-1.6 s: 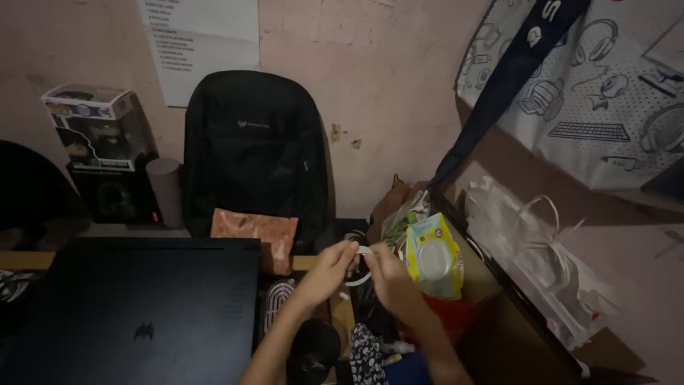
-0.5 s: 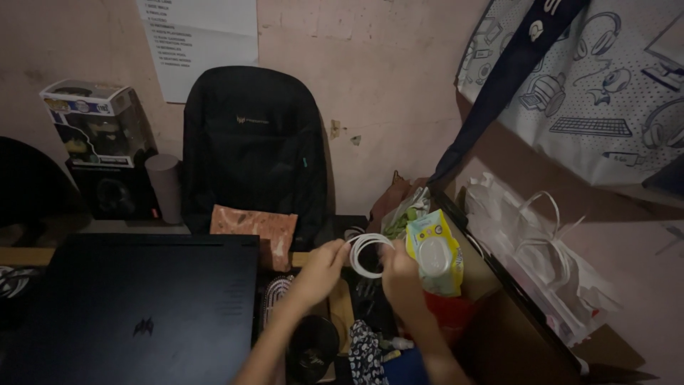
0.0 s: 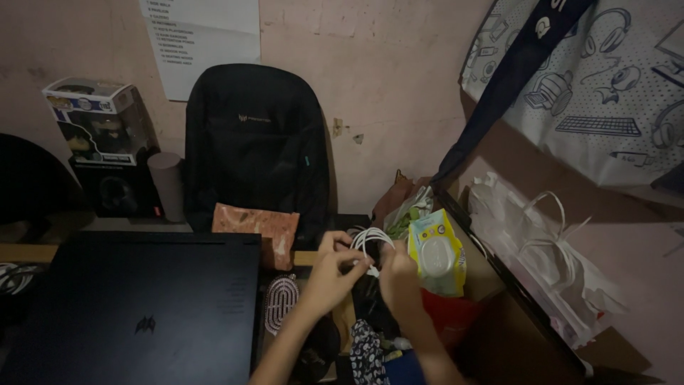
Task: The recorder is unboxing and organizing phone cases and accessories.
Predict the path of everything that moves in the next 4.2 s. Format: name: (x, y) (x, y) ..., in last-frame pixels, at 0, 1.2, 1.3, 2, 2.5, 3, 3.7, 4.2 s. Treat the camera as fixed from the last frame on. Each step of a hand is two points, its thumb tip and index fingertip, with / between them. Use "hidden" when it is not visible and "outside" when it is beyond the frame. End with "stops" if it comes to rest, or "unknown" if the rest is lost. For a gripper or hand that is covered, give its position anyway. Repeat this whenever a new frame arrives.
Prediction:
coiled white cable: (372, 248) (372, 260) (369, 261) (329, 298) (314, 336) (318, 344) (313, 337) (327, 293)
round black container: (320, 344) (320, 344) (320, 344) (320, 344) (320, 344) (309, 349) (314, 325) (326, 279)
black and white floral scrunchie: (367, 352) (367, 352) (367, 352) (367, 352) (367, 352) (367, 352) (349, 354) (359, 311)
left hand: (368, 263)/(367, 260) (341, 265)/(343, 276) (339, 263)/(344, 265) (315, 279)/(320, 279) (304, 324)/(305, 317) (318, 383)/(315, 305) (320, 358)/(310, 298) (333, 307)/(315, 258)
right hand: (388, 245)/(387, 253) (384, 258)/(381, 252) (386, 256)/(381, 261) (339, 285)/(339, 296) (324, 324)/(325, 326) (323, 337)/(326, 337) (367, 344)/(366, 337) (378, 307)/(384, 300)

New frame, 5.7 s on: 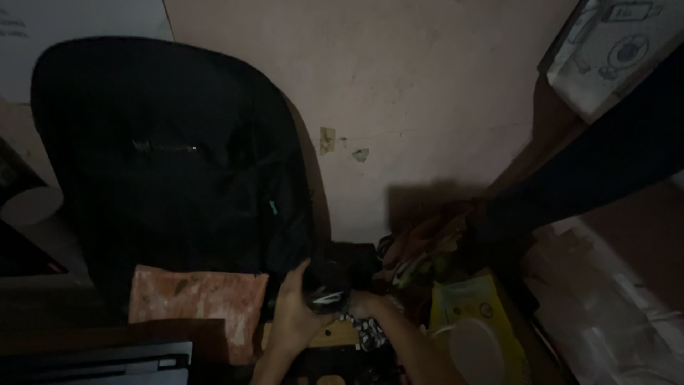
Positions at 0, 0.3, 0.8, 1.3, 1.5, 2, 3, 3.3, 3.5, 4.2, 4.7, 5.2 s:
coiled white cable: (327, 298) (324, 292) (323, 287) (329, 288) (328, 290) (330, 288) (358, 283) (360, 288) (358, 284) (355, 294) (353, 300) hidden
round black container: (325, 287) (324, 280) (321, 276) (337, 277) (334, 280) (334, 279) (360, 277) (366, 281) (365, 277) (364, 284) stops
black and white floral scrunchie: (366, 329) (360, 325) (348, 309) (362, 324) (350, 310) (364, 312) (376, 257) stops
left hand: (340, 313)/(309, 255) (336, 308)/(308, 248) (332, 307)/(305, 247) (339, 306)/(317, 243) (337, 309)/(312, 246) (339, 304)/(311, 245) (363, 297)/(347, 248) (364, 305)/(352, 254) (364, 301)/(352, 255) (356, 310)/(348, 260) (350, 318)/(335, 270) (353, 318)/(333, 271)
right hand: (337, 309)/(344, 292) (340, 301)/(345, 304) (345, 310)/(344, 298) (330, 306)/(328, 299) (347, 313)/(343, 301) (357, 292)/(351, 282) (383, 243)/(378, 229) (385, 240)/(379, 227) (386, 242)/(380, 229) (385, 244)/(379, 233) (381, 246)/(377, 237) (379, 246)/(374, 237)

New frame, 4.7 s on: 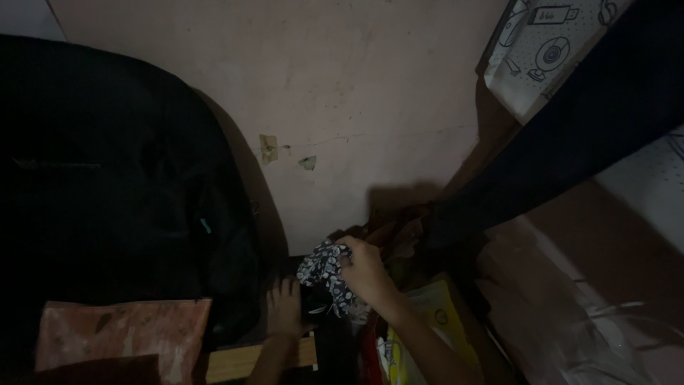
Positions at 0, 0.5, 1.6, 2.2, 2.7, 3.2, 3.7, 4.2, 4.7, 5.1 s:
black and white floral scrunchie: (326, 274) (325, 275) outside outside outside outside outside outside outside hidden
left hand: (315, 329)/(297, 280) (317, 330)/(295, 281) outside outside outside outside outside outside outside outside
right hand: (339, 254)/(335, 245) (337, 255)/(332, 245) outside outside outside outside outside outside outside outside

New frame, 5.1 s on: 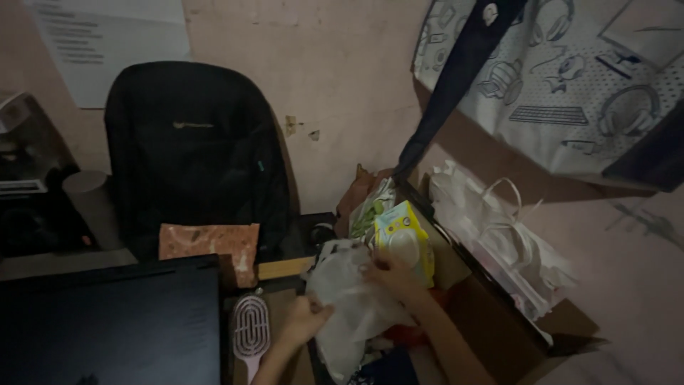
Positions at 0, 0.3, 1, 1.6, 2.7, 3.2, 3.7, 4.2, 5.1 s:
frosted zip bag with black lettering: (347, 305) (351, 299) (355, 281) (356, 275) (370, 297) (374, 295) (367, 295) (370, 293) (373, 301)
left hand: (332, 309)/(318, 314) (322, 252)/(309, 230) (357, 220)/(361, 218) (338, 199)/(343, 199) (413, 285)/(422, 276) (397, 262)/(402, 255) (382, 242)/(388, 237) (365, 234)/(370, 227) (385, 254)/(386, 266)
right hand: (365, 271)/(367, 269) (373, 275)/(372, 267) (381, 280)/(381, 277) (412, 292)/(410, 290) (423, 289)/(430, 288) (441, 306)/(441, 297) (403, 255)/(407, 254) (408, 264)/(412, 264) (398, 274)/(400, 275)

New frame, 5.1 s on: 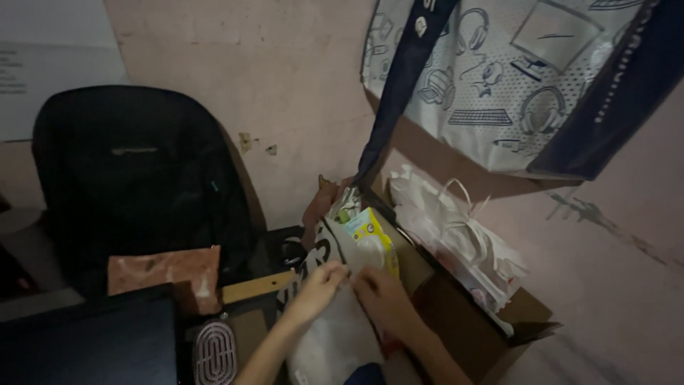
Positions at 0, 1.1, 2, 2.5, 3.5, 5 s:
frosted zip bag with black lettering: (333, 319) (324, 325) (319, 321) (320, 317) (319, 325) (338, 324)
left hand: (344, 269)/(347, 281) (338, 276)/(341, 288) (333, 265)/(335, 283) (338, 268)/(337, 287) (332, 277)/(331, 289) (303, 340)/(284, 347)
right hand: (355, 287)/(358, 288) (350, 284)/(353, 296) (344, 291)/(348, 298) (344, 292)/(349, 299) (341, 295)/(350, 300) (393, 280)/(402, 274)

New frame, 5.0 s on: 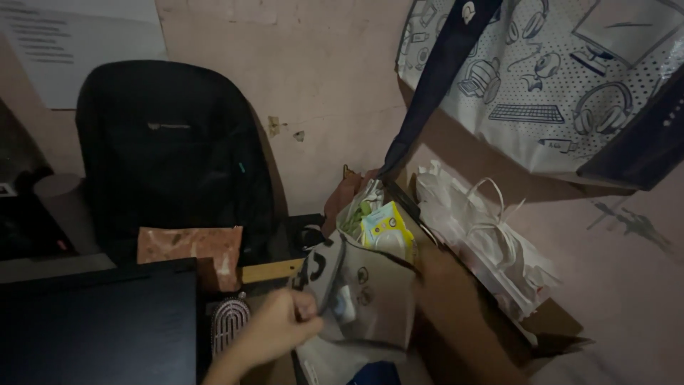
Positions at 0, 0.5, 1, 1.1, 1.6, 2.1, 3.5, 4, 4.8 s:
frosted zip bag with black lettering: (355, 312) (346, 314) (334, 317) (335, 314) (334, 320) (331, 307) (338, 308) (341, 301) (345, 306)
blue phone case in clear wrap: (342, 305) (334, 296) (321, 287) (325, 286) (362, 257) (286, 373) (274, 367) stops
left hand: (320, 324)/(301, 329) (316, 311)/(298, 318) (304, 293)/(288, 306) (306, 293)/(291, 306) (310, 286)/(297, 298) (315, 270)/(307, 281) (325, 272)/(321, 273) (298, 297)/(301, 293) (296, 327)/(298, 322)
right hand: (413, 275)/(423, 270) (336, 292)/(328, 284) (329, 299)/(332, 297) (332, 293)/(334, 289) (402, 259)/(402, 259) outside (341, 272)/(341, 265) (338, 276)/(336, 269) (405, 345)/(398, 332)

